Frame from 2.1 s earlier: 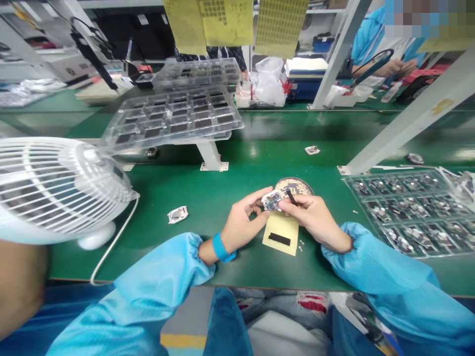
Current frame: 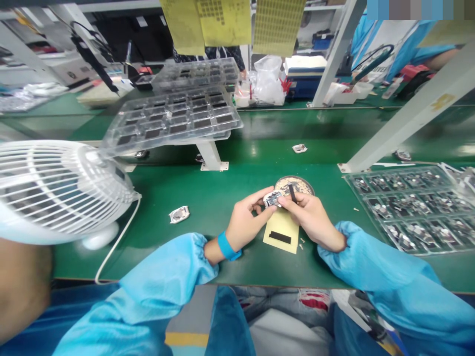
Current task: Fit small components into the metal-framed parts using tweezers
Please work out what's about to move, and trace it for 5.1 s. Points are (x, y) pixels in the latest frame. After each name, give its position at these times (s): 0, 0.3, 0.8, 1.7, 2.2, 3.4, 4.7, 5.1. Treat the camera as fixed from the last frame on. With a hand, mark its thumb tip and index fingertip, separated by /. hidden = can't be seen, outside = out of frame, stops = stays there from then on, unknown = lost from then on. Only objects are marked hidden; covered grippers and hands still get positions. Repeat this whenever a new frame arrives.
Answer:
black tweezers: (292, 194) (293, 194) (293, 194) (290, 196) (291, 195) (291, 206) (325, 184) (295, 208)
white metal-framed housing: (273, 199) (274, 199) (276, 199) (276, 202) (279, 203) (272, 206) (249, 152) (249, 152)
white metal-framed housing: (299, 148) (299, 148) (299, 148) (299, 148) (299, 148) (299, 148) (281, 186) (273, 211)
left hand: (276, 207)/(273, 188) (277, 209)/(274, 189) (279, 210)/(277, 191) (276, 207)/(279, 194) (276, 209)/(282, 200) (271, 209)/(279, 200) (285, 189)/(278, 180) (277, 214)/(271, 209)
right hand: (278, 199)/(281, 205) (278, 200)/(283, 207) (279, 203)/(283, 194) (275, 205)/(277, 200) (271, 207)/(280, 207) (280, 209)/(277, 204) (312, 186)/(306, 199) (281, 217)/(282, 218)

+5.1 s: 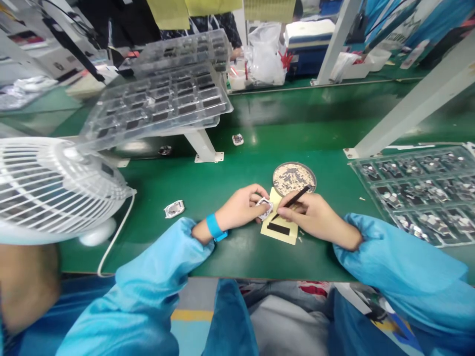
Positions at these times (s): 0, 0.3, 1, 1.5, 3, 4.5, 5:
black tweezers: (292, 201) (292, 202) (305, 203) (308, 201) (393, 175) (293, 192) (293, 187)
white metal-framed housing: (264, 207) (264, 208) (264, 207) (263, 204) (267, 191) (261, 196) (268, 192)
left hand: (274, 207)/(267, 201) (271, 209)/(268, 203) (271, 202)/(267, 197) (269, 201)/(265, 196) (272, 195)/(264, 173) (260, 178)/(269, 184) (264, 192)/(272, 179)
right hand: (277, 211)/(279, 210) (277, 210)/(280, 211) (287, 207)/(285, 204) (286, 208)/(284, 203) (408, 151)/(373, 173) (273, 202)/(274, 203) (276, 194)/(281, 204)

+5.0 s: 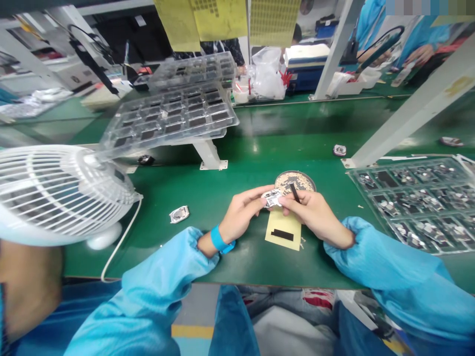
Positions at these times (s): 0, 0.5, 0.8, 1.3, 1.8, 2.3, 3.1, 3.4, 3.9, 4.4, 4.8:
black tweezers: (295, 194) (295, 194) (297, 193) (293, 194) (293, 196) (312, 189) (317, 203) (312, 201) (292, 197) stops
white metal-framed housing: (272, 198) (273, 198) (272, 197) (275, 199) (276, 200) (273, 199) (280, 204) (278, 202) (278, 197) (275, 200) (276, 202)
left hand: (268, 198)/(275, 187) (276, 207)/(275, 186) (276, 206)/(275, 186) (269, 197)/(277, 188) (276, 206)/(284, 194) (277, 202)/(276, 195) (278, 206)/(280, 196) (274, 203)/(277, 194) (275, 206)/(275, 190) (278, 207)/(279, 200) (278, 208)/(278, 205)
right hand: (279, 200)/(283, 210) (278, 201)/(283, 210) (277, 202)/(282, 196) (278, 201)/(280, 192) (274, 205)/(280, 203) (301, 187)/(293, 198) (303, 207)/(292, 208) (304, 195)/(296, 203) (274, 203)/(277, 201) (275, 198)/(282, 204) (275, 200)/(282, 205)

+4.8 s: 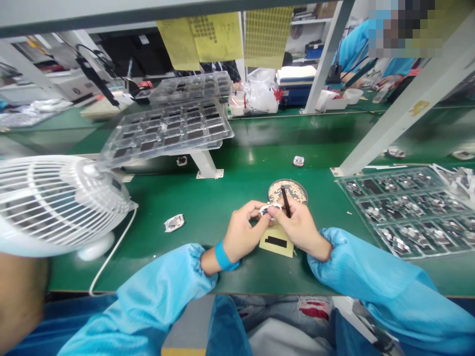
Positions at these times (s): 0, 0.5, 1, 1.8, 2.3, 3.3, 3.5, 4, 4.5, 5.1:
black tweezers: (286, 202) (294, 198) (284, 212) (318, 180) (307, 195) (310, 202) (309, 205) (301, 212) (303, 212) (298, 211)
white metal-framed housing: (270, 210) (270, 212) (264, 211) (239, 158) stops
white metal-framed housing: (298, 160) (298, 160) (298, 160) (298, 160) (282, 158) (265, 216) (264, 221) stops
left hand: (271, 215)/(271, 212) (269, 216)/(271, 212) (265, 215)/(269, 212) (279, 159)/(273, 147) (276, 164)/(272, 158) (273, 214)/(277, 210) (268, 219)/(275, 216) (267, 222)/(280, 216) (265, 224)/(280, 215) (265, 225)/(280, 217)
right hand: (267, 207)/(275, 212) (279, 199)/(278, 203) (274, 213)/(270, 211) (308, 176)/(305, 183) (295, 202)/(294, 200) (294, 208)/(295, 207) (291, 213)/(292, 209) (285, 219)/(282, 217) (285, 220)/(282, 217) (284, 223)/(282, 218)

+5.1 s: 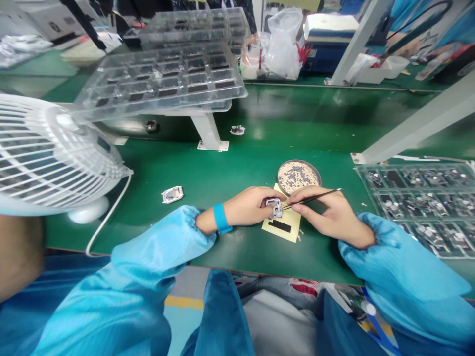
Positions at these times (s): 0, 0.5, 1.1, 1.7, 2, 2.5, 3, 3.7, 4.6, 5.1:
black tweezers: (313, 197) (308, 198) (447, 168) (389, 163) (327, 172) (304, 182) (303, 179) (357, 185) (331, 197) (362, 194)
white metal-framed housing: (274, 208) (273, 209) (285, 201) (282, 197) (282, 191) (288, 181) stops
left hand: (270, 207)/(288, 200) (272, 208)/(289, 204) (277, 202)/(280, 194) (282, 181)/(281, 187) (274, 180)/(281, 178) (275, 193)/(286, 170) (282, 194)/(285, 172) (283, 184)/(285, 171) (288, 190)/(287, 174) (286, 187)/(286, 173)
right hand: (294, 208)/(293, 202) (294, 207)/(294, 205) (411, 177)/(396, 182) (376, 169)/(376, 163) (305, 182)/(303, 179) (289, 190)/(288, 197) (290, 187)/(292, 199) (342, 182)/(321, 188) (305, 188)/(301, 196) (346, 181)/(327, 204)

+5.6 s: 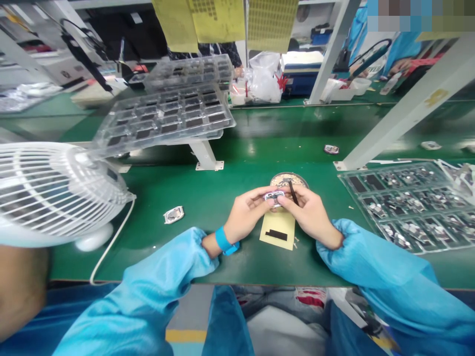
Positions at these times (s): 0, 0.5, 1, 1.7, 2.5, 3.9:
right hand: (278, 199)/(278, 190) (274, 198)/(276, 195) (273, 194)/(276, 197) stops

